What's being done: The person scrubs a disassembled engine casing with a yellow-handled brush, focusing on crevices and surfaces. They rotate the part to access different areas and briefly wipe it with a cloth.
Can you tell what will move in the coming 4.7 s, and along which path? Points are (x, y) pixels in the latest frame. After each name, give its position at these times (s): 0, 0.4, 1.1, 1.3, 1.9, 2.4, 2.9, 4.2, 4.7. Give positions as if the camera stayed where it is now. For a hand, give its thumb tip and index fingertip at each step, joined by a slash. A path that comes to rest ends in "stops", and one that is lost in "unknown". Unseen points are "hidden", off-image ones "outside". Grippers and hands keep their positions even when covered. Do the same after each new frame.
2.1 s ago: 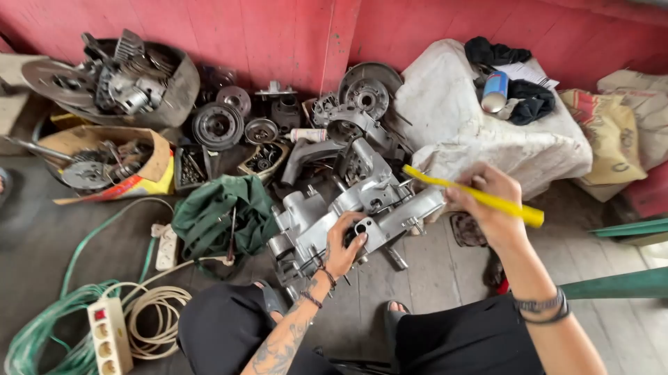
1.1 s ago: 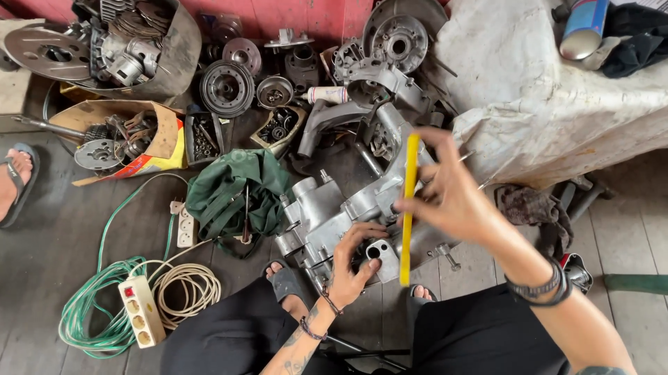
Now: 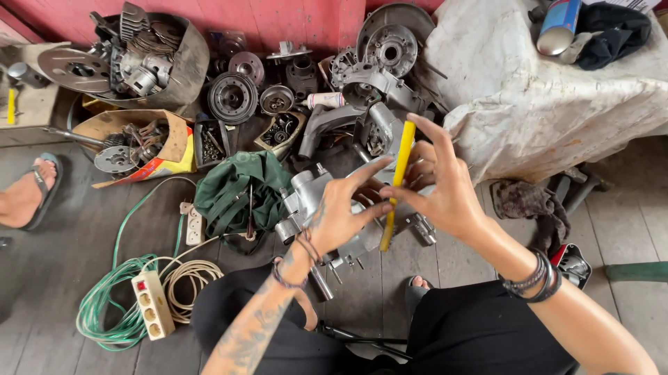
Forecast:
yellow-handled wire brush: (398, 184) (366, 184) (348, 189) (346, 189) (353, 200) (358, 204) (357, 203) stops
silver engine casing: (362, 200) (362, 200) (385, 191) (379, 189) stops
left hand: (396, 207)/(392, 163) (376, 192)/(368, 169) (354, 189)/(346, 173) (355, 190)/(343, 174) (361, 202)/(349, 186) (365, 208)/(354, 190) (363, 206)/(350, 186) (359, 200)/(349, 184) (360, 201)/(349, 184)
right hand: (384, 192)/(411, 117) (443, 152)/(445, 126) (452, 166)/(429, 175) stops

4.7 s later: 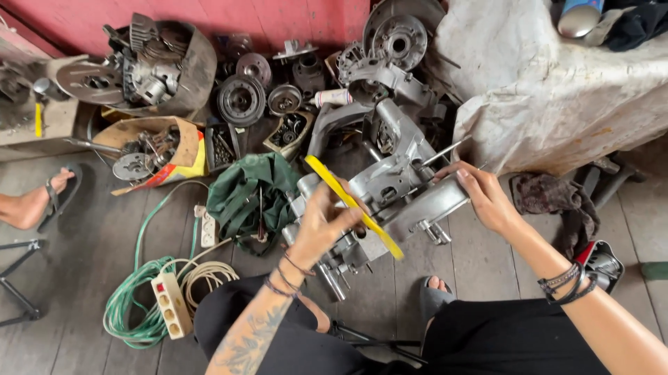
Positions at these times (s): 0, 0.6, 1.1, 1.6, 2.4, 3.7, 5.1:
yellow-handled wire brush: (355, 207) (341, 193) (341, 194) (306, 181) (341, 220) (266, 185) (335, 212)
left hand: (360, 209)/(350, 191) (350, 196)/(339, 179) (349, 197)/(339, 179) (308, 181)/(295, 170) (348, 223)/(339, 203) (264, 183)/(253, 174) (342, 215)/(333, 200)

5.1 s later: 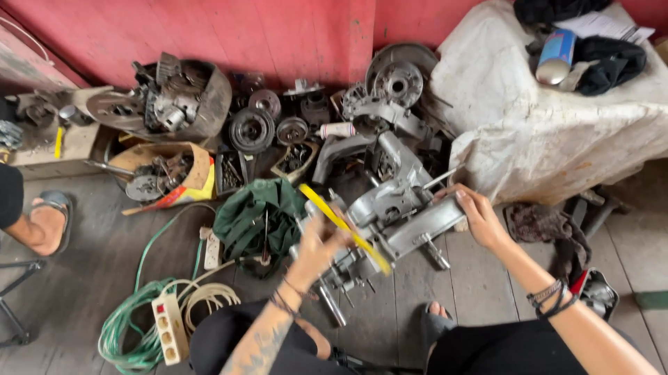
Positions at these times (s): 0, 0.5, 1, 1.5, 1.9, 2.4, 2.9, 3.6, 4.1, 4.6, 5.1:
yellow-handled wire brush: (344, 227) (330, 222) (336, 218) (363, 210) (369, 215) (358, 204) (352, 201) (351, 182) (444, 208) (440, 203) (459, 191)
silver engine casing: (382, 219) (382, 221) (380, 218) (382, 215) (384, 214) (384, 217) (385, 215) (383, 218) (374, 215) (373, 207) (366, 208)
left hand: (351, 230)/(343, 216) (337, 224)/(329, 213) (342, 221)/(333, 208) (373, 216)/(363, 198) (376, 221)/(370, 202) (365, 209)/(357, 193) (361, 206)/(352, 189) (362, 197)/(363, 165) (405, 212)/(405, 194) (374, 210)/(394, 211) (370, 214)/(394, 221)
right hand: (457, 191)/(435, 198) (455, 192)/(434, 200) (455, 192)/(434, 199) (454, 190)/(433, 197) (456, 190)/(434, 197) (455, 192)/(435, 198) (456, 190)/(434, 198) (454, 180)/(443, 168) (441, 191)/(435, 199) (436, 187)/(436, 204) (461, 174)/(452, 185)

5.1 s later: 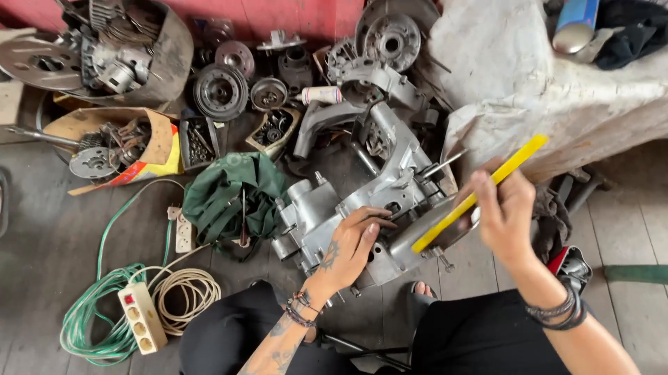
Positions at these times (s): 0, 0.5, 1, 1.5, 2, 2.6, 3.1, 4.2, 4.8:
yellow-handled wire brush: (479, 194) (476, 200) (453, 218) (433, 200) (499, 177) (548, 174) (551, 205) (531, 236) (542, 212)
silver engine casing: (365, 208) (366, 209) (364, 210) (364, 211) (377, 208) (389, 204) (389, 205) (383, 205) (383, 205)
left hand: (371, 217)/(397, 222) (372, 229)/(399, 228) (372, 234)/(398, 232) (370, 235)/(398, 233) (375, 240)/(400, 234) (376, 238)/(397, 234) (452, 297)/(420, 222) (458, 267)/(432, 209) (459, 263)/(434, 209)
right hand: (485, 175)/(471, 186) (481, 185)/(469, 194) (444, 204)/(435, 217) (424, 187)/(416, 198) (507, 152)/(495, 172) (549, 149)/(530, 176) (551, 187)/(531, 202) (545, 207)/(525, 223) (574, 177)/(555, 190)

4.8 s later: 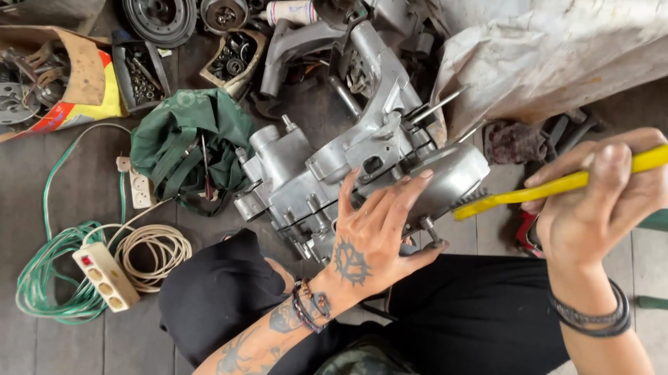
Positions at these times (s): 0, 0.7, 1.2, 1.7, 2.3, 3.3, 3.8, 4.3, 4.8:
yellow-handled wire brush: (562, 184) (529, 194) (553, 176) (540, 190) (545, 182) (553, 187) (542, 250) (538, 252) (537, 247)
left hand: (449, 237)/(424, 176) (447, 252)/(430, 186) (449, 259)/(428, 188) (437, 245)/(424, 185) (435, 243)/(428, 186) (433, 238)/(427, 186) (410, 234)/(430, 187) (427, 236)/(431, 186) (426, 234)/(431, 186)
right hand: (618, 140)/(583, 154) (540, 164)/(521, 183) (579, 136)/(560, 163) (547, 163)/(528, 183) (548, 149)/(530, 169) (563, 158)/(542, 173) (555, 232)/(532, 230) (601, 244)/(627, 208) (629, 242)/(599, 244)

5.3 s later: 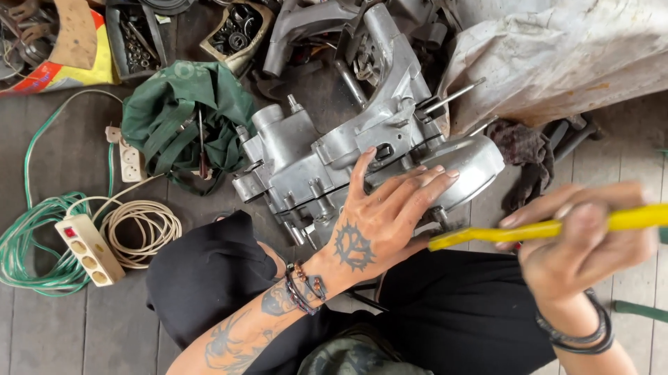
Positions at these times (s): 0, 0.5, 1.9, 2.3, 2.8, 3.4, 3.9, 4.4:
yellow-handled wire brush: (549, 229) (554, 230) (610, 189) (545, 171) (533, 167) (513, 170) (521, 151) (521, 143)
silver engine casing: (367, 156) (368, 156) (403, 150) (405, 153) (392, 154) (388, 152) stops
left hand: (448, 220)/(448, 175) (432, 223)/(448, 177) (410, 186)/(408, 169) (407, 184)/(406, 169) (398, 178)/(409, 169) (399, 185)/(408, 176) (397, 185)/(407, 177) (393, 186)/(404, 178)
right hand: (597, 202)/(561, 207) (630, 211)/(578, 224) (646, 216)/(595, 178) (529, 203)/(542, 193) (514, 149)/(523, 173) (488, 165)/(503, 181) (502, 140)/(509, 160) (506, 133)/(511, 148)

